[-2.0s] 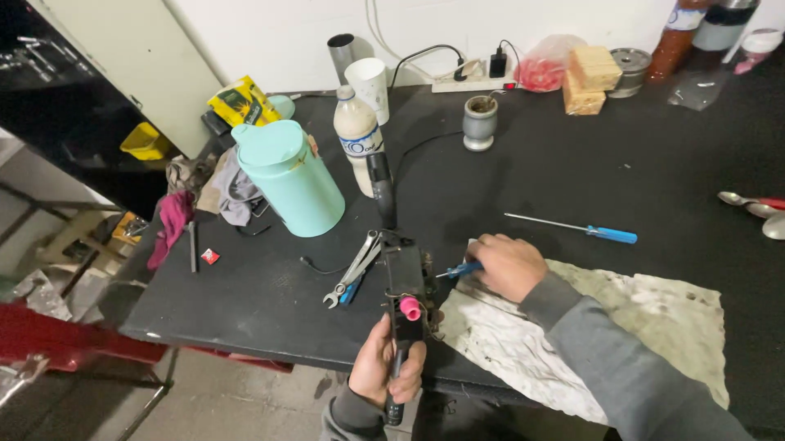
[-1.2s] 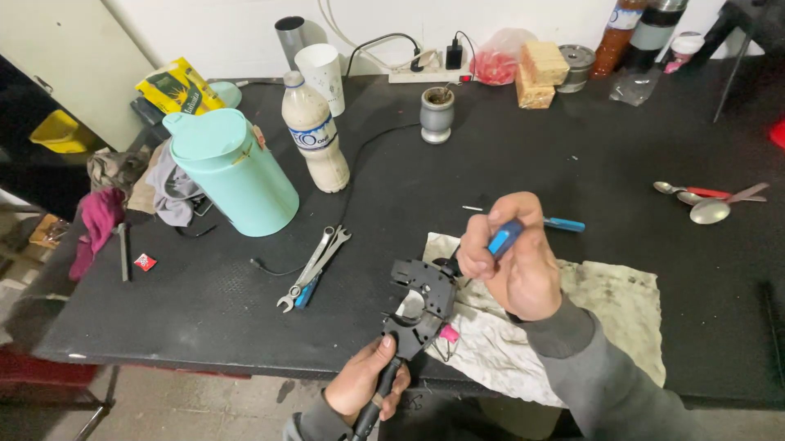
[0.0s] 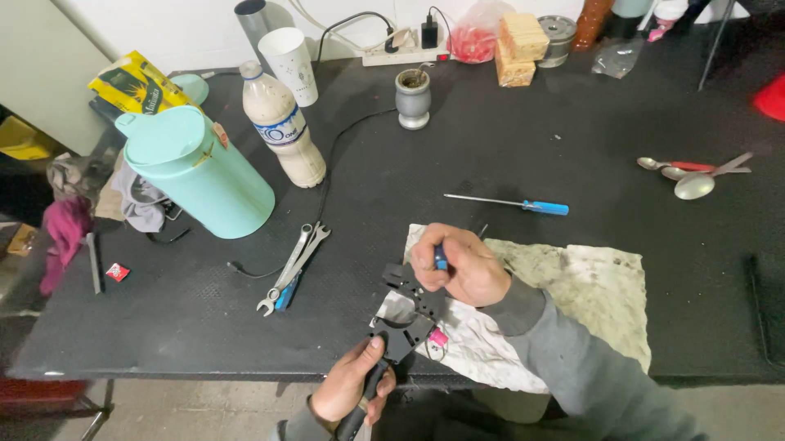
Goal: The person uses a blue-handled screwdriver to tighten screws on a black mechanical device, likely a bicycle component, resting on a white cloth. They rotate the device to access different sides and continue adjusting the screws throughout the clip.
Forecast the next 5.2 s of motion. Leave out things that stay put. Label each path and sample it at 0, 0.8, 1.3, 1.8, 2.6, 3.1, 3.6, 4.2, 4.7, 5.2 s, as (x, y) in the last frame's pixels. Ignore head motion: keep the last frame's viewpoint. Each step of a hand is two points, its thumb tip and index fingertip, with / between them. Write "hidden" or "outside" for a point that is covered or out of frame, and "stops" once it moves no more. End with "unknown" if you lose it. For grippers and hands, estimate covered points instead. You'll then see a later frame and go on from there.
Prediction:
right hand: (450, 251)/(425, 271) (467, 242)/(437, 271) (469, 244)/(425, 248) (482, 254)/(435, 243) (472, 255)/(426, 268) (445, 269)/(432, 258) (456, 247)/(423, 272) (462, 253)/(430, 273) (472, 262)/(427, 248) (426, 304)/(428, 279)

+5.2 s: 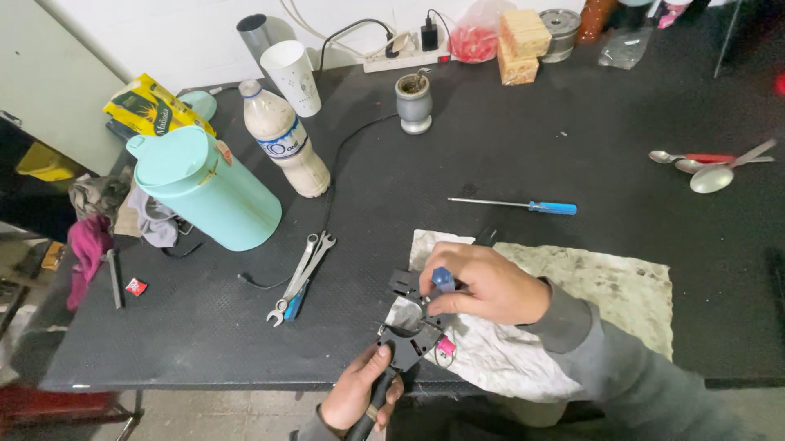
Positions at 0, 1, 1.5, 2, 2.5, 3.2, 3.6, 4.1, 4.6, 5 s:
black switch assembly with stalks and pink knob: (427, 327) (429, 324) (428, 323) (428, 324) (427, 323) (448, 269) (449, 268) (448, 275) (451, 265) (442, 268)
blue-handled screwdriver: (443, 283) (440, 282) (439, 274) (444, 273) (449, 272) (589, 239) (545, 253) (555, 252) (552, 253) (578, 234)
left hand: (382, 347)/(399, 357) (384, 345)/(398, 359) (384, 344)/(399, 357) (383, 345)/(395, 360) (383, 345)/(398, 358) (402, 331)/(400, 295) (398, 334)/(398, 298) (404, 331)/(404, 299) (406, 321)/(401, 287) (404, 319)/(400, 298)
right hand: (428, 314)/(429, 289) (449, 294)/(443, 286) (452, 290)/(440, 288) (451, 285)/(441, 287) (447, 292)/(446, 284) (597, 264)/(581, 255) (563, 266)/(560, 253) (570, 264)/(566, 252) (575, 260)/(571, 248) (557, 260)/(559, 244)

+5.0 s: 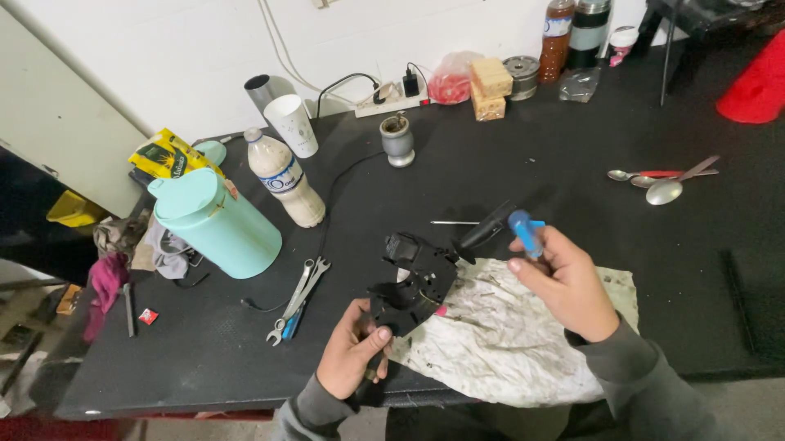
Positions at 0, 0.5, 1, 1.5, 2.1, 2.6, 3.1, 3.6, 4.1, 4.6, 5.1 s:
black switch assembly with stalks and pink knob: (421, 282) (419, 290) (422, 298) (431, 302) (419, 291) (429, 301) (442, 312) stops
blue-handled screwdriver: (530, 243) (493, 273) (506, 272) (505, 271) (521, 259) (498, 273) (477, 281) (476, 290) (462, 287) (464, 301) (463, 301)
left hand: (386, 328)/(385, 311) (383, 333)/(397, 319) (391, 347)/(394, 323) (402, 346)/(402, 331) (392, 333)/(391, 320) (399, 339)/(402, 330) (411, 349)/(416, 340) stops
right hand: (514, 267)/(516, 252) (474, 288)/(475, 280) (465, 290)/(467, 285) (470, 292)/(474, 292) (495, 279)/(503, 280) (476, 288)/(469, 270) (454, 294)/(451, 270) (446, 294)/(464, 277) (455, 281)/(442, 274) (458, 287)/(446, 269) (455, 294)/(454, 269)

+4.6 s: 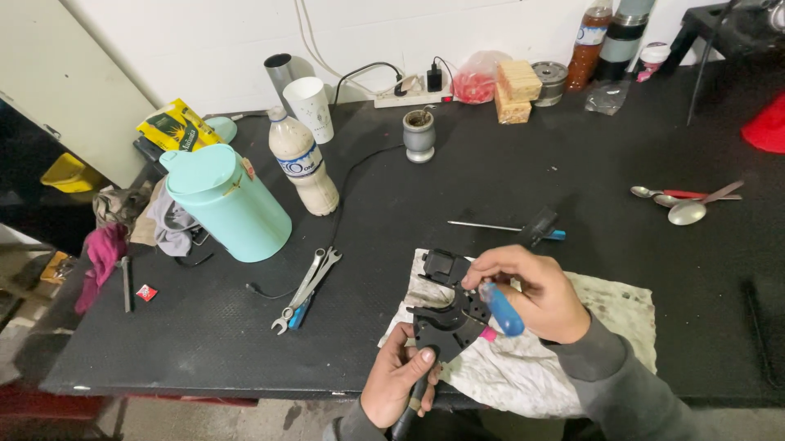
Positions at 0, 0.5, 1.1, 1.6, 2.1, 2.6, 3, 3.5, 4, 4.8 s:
black switch assembly with stalks and pink knob: (461, 312) (462, 313) (463, 314) (464, 313) (463, 310) (464, 308) (463, 311) (458, 308) (449, 312) (435, 284)
blue-handled screwdriver: (495, 303) (495, 302) (494, 290) (503, 297) (512, 289) (509, 272) (522, 300) (521, 343) (525, 353) (562, 251)
left hand: (428, 346)/(427, 340) (427, 348)/(429, 340) (428, 348)/(432, 343) (430, 347)/(430, 342) (431, 346)/(430, 339) (412, 336)/(431, 338) (415, 341)/(428, 340) (415, 351)/(422, 333) (415, 335)/(413, 324) (417, 335)/(399, 312)
right hand: (488, 287)/(479, 267) (486, 294)/(488, 268) (482, 281)/(475, 276) (489, 287)/(480, 259) (497, 279)/(499, 262) (491, 272)/(488, 260) (494, 291)/(492, 280) (507, 328)/(503, 319) (517, 347)/(508, 332) (551, 269)/(540, 260)

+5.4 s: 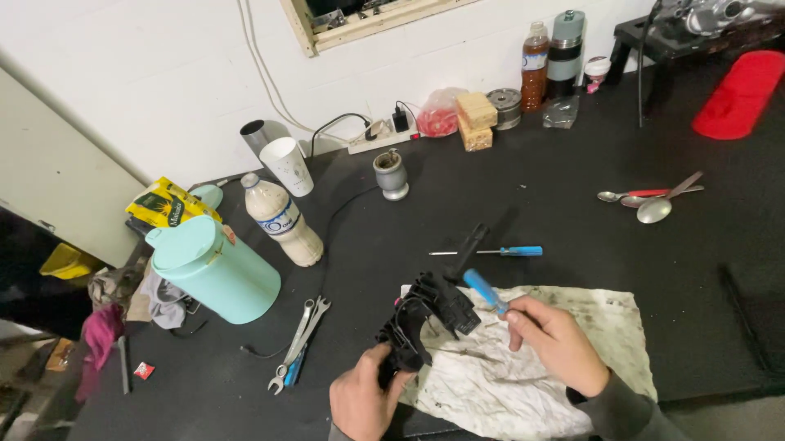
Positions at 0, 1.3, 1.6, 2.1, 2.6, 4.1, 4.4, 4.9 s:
black switch assembly with stalks and pink knob: (424, 309) (430, 310) (443, 320) (463, 319) (469, 323) (462, 317) (484, 310) (496, 346)
blue-handled screwdriver: (493, 299) (552, 302) (546, 303) stops
left hand: (410, 367)/(380, 342) (394, 377)/(388, 351) (393, 377)/(400, 358) (407, 370)/(389, 349) (409, 376)/(390, 354) (418, 377)/(397, 358) (401, 390)/(363, 325) (408, 384)/(404, 357)
right hand: (512, 318)/(504, 321) (568, 314)/(573, 309) (508, 335)/(488, 309) (510, 329)/(485, 315) (523, 330)/(495, 325) (514, 321)/(493, 316) (541, 323)/(513, 325) (538, 341)/(516, 316)

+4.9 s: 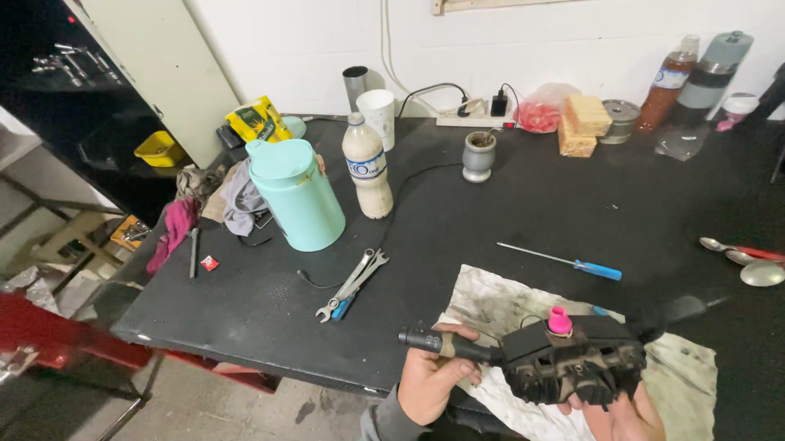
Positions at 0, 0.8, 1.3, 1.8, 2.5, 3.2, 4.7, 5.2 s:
black switch assembly with stalks and pink knob: (569, 359) (498, 340) (504, 317) (493, 327) (505, 334) (509, 342) (539, 387) (602, 337)
left hand: (468, 364)/(469, 337) (429, 329)/(469, 323) (456, 266)/(512, 273) (504, 281)/(572, 292) (520, 293)/(552, 311) (528, 287)/(576, 325) (573, 322)/(618, 356) (522, 374)/(537, 317)
right hand: (614, 369)/(593, 337) (539, 398)/(548, 326) (523, 394)/(543, 316) (460, 394)/(472, 353) (471, 405)/(457, 347) (478, 404)/(473, 344) unknown

